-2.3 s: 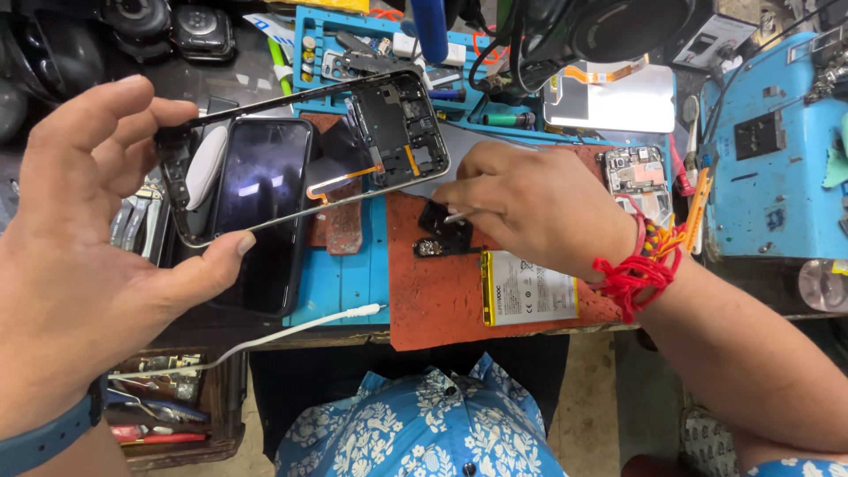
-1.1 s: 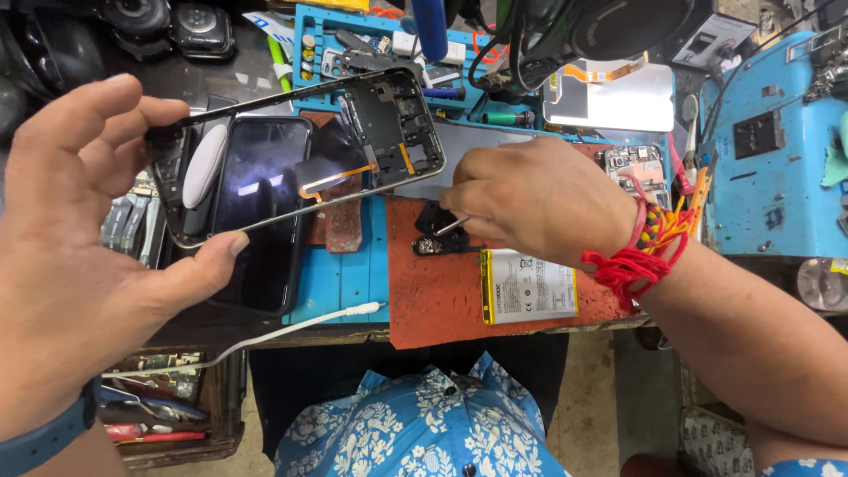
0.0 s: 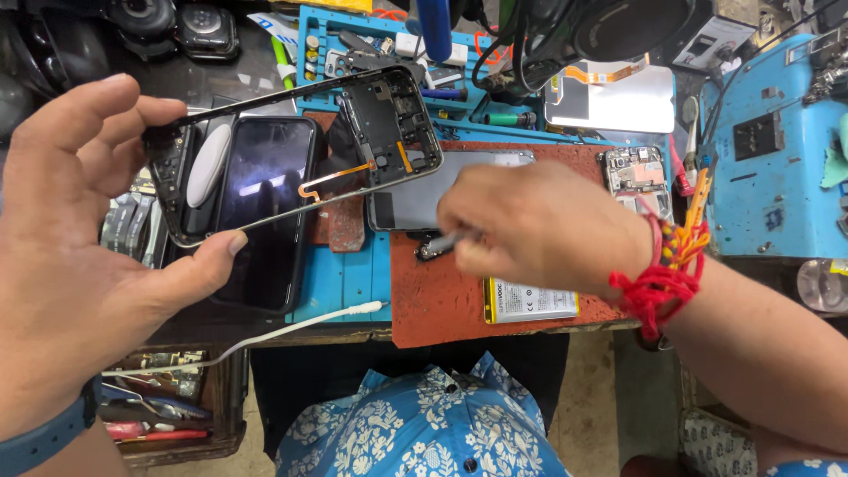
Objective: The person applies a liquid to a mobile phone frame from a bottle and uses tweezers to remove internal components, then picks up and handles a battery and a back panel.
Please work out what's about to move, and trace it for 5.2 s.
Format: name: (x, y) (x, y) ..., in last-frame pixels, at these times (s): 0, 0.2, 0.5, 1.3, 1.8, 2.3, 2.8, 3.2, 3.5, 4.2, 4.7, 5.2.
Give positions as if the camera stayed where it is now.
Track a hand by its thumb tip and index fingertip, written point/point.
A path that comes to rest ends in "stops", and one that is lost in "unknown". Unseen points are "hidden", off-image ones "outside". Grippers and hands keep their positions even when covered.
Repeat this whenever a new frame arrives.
hollow phone frame: (294, 156) (293, 156) (290, 158) (287, 214) (428, 205) (481, 178) (499, 174) stops
grey phone back panel: (444, 186) (444, 186) (444, 186) (474, 155) (614, 146) (649, 210) (614, 206) (450, 287) (315, 278) (435, 383) (420, 291) (420, 291)
yellow-edged phone battery: (533, 297) (533, 297) (533, 297) (533, 297) (533, 297) (533, 297) (533, 297) (533, 297) (533, 297) (601, 255) (576, 271) (585, 277)
metal tweezers: (445, 241) (428, 275) (452, 265) (534, 185) (721, 226) (758, 315) (724, 315) (536, 396) (600, 334) hidden hidden (615, 338)
left hand: (236, 241)/(125, 88) (235, 243)/(119, 88) (228, 244)/(115, 96) (226, 309)/(93, 151) (370, 274)/(348, 140) (439, 233)/(436, 115) (448, 230)/(454, 110) (387, 304)/(401, 245) (255, 313)/(253, 239) (390, 383)/(362, 294) (437, 293)/(428, 222) (538, 405)/(554, 300)
right hand: (463, 249)/(461, 228) (455, 274)/(438, 255) (470, 256)/(444, 235) (517, 184)/(501, 155) (685, 184)/(689, 167) (719, 239)/(729, 218) (686, 240)/(693, 219) (538, 329)/(512, 305) (549, 341)/(562, 273) (626, 301)/(597, 246) (601, 290)/(567, 267) (595, 328)/(593, 283)

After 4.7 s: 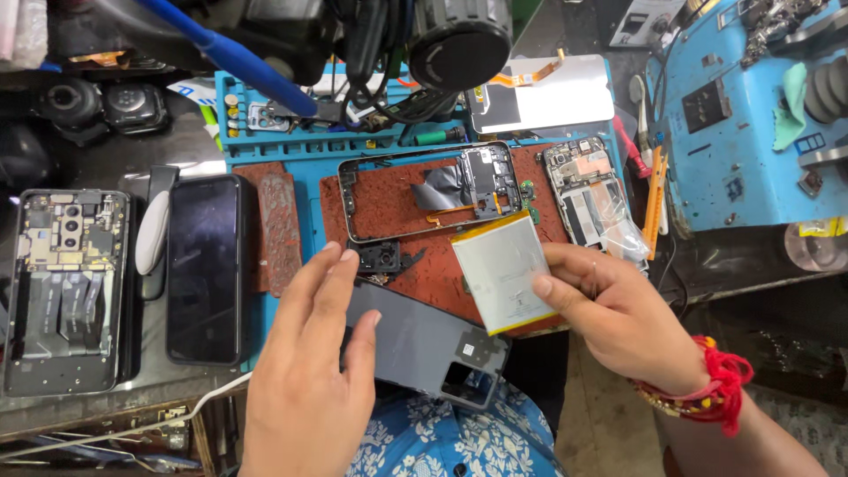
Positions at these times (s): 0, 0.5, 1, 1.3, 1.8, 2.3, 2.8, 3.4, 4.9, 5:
yellow-edged phone battery: (505, 274) (508, 280) (510, 266) (507, 276) (504, 264) (545, 275) (548, 293) (513, 276) stops
metal tweezers: hidden (565, 331) (554, 383) (548, 401) (537, 326) (596, 309) (605, 325) (549, 354) (564, 352) (578, 346)
left hand: (375, 321)/(347, 257) (495, 412)/(492, 306) (494, 413)/(492, 279) (501, 422)/(485, 288) (474, 351)/(492, 285) (463, 264)/(473, 252) (450, 240)/(454, 237) (430, 302)/(450, 264) (499, 353)/(495, 301) (494, 355)/(495, 302)
right hand: (544, 285)/(516, 267) (545, 324)/(537, 280) (541, 385)/(532, 295) (564, 402)/(535, 309) (501, 329)/(532, 243) (545, 331)/(565, 242) (549, 351)/(568, 261) (543, 347)/(522, 298) (539, 341)/(536, 295) (546, 342)/(541, 290)

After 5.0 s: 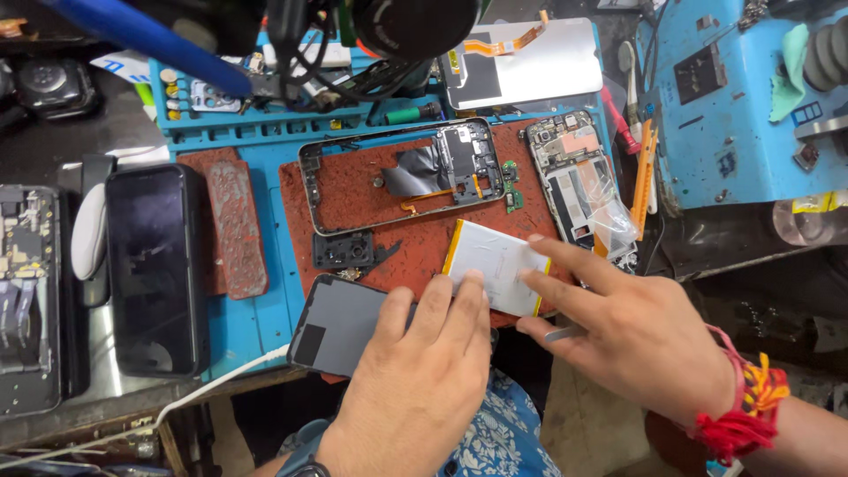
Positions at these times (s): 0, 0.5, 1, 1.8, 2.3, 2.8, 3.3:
grey phone back panel: (347, 329) (347, 329) (347, 329) (347, 329) (347, 329) (347, 329) (393, 339)
yellow-edged phone battery: (497, 269) (509, 264) (475, 337) (493, 390) (413, 400) (450, 405) (539, 415)
metal tweezers: (563, 334) (577, 338) (611, 341) (602, 334) (469, 251) (507, 247) (507, 247)
left hand: (474, 353)/(474, 296) (495, 373)/(497, 297) (455, 359)/(458, 331) (485, 406)/(489, 378) (385, 406)/(394, 369) (427, 446)/(438, 404) (374, 373)/(391, 376)
right hand: (529, 335)/(524, 280) (558, 306)/(543, 266) (552, 357)/(515, 333) (526, 369)/(518, 373) (497, 285)/(487, 244) (492, 409)/(468, 383) (507, 350)/(498, 373)

